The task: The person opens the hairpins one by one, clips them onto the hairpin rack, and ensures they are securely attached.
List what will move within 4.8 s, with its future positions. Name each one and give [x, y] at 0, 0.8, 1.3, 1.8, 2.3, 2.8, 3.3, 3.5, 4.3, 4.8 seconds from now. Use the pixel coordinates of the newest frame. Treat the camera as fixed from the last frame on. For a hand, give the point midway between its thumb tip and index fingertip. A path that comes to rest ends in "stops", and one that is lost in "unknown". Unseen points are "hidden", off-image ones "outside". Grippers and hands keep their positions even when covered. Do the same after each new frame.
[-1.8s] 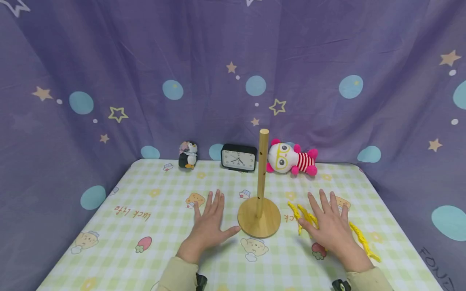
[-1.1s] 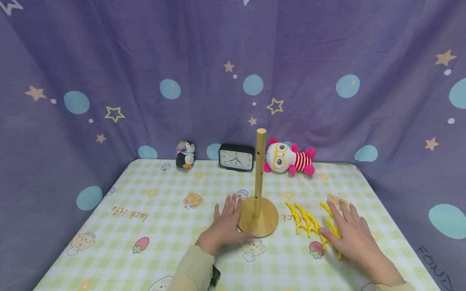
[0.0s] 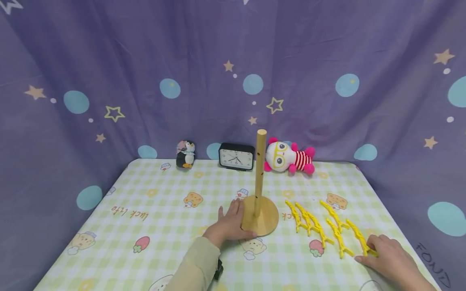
yellow hair clip: [360, 237] [360, 216] [319, 200] [289, 197] [263, 202] [260, 205] stops
right hand: [356, 256] [358, 226] [321, 207] [292, 202] [267, 205] [262, 206] [283, 209] [302, 212] [332, 223] [333, 228]

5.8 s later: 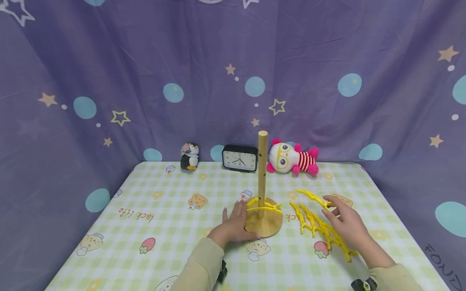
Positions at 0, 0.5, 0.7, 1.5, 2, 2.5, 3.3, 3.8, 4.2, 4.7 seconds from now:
yellow hair clip: [315, 199] [287, 198] [279, 199] [264, 204] stops
yellow hair clip: [341, 242] [341, 242] [341, 242] [341, 242] [341, 242] [341, 242] [341, 242] [342, 240] [343, 226] [320, 202]
right hand: [316, 204] [293, 203] [286, 203] [267, 205] [286, 210] [317, 224] [336, 253] [338, 252] [341, 236] [321, 208]

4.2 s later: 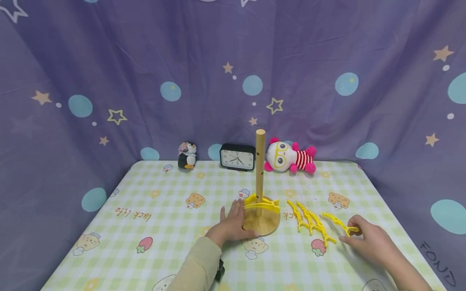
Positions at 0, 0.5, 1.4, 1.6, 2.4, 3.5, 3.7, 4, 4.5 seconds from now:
yellow hair clip: [340, 224] [317, 201] [273, 197] [265, 197] [262, 201] stops
right hand: [338, 234] [318, 206] [277, 199] [270, 198] [276, 202] [316, 231] [317, 236] [318, 242] [319, 244]

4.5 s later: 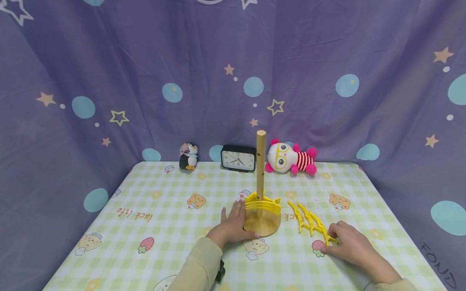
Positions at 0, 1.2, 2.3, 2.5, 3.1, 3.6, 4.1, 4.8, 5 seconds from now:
yellow hair clip: [322, 230] [298, 196] [264, 198] stops
right hand: [320, 245] [305, 201] [267, 199] [269, 197] [291, 206] [303, 223] [304, 230] stops

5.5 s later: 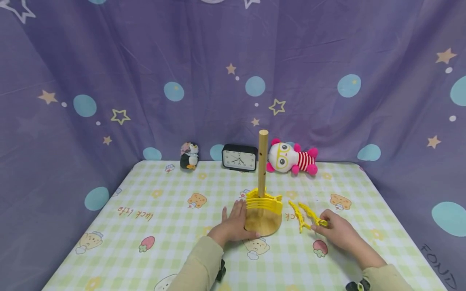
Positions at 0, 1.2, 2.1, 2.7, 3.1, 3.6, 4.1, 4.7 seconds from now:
yellow hair clip: [312, 214] [295, 191] [279, 192] [264, 192] stops
right hand: [310, 225] [300, 198] [285, 196] [270, 195] [269, 194] [290, 195] [294, 223] [294, 228]

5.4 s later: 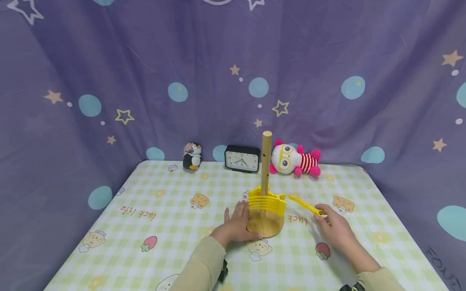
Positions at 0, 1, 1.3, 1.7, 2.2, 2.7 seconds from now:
yellow hair clip: [306, 205] [291, 190] [279, 190] [271, 189] [268, 189] [266, 192]
right hand: [309, 212] [298, 198] [287, 196] [279, 194] [275, 193] [271, 197]

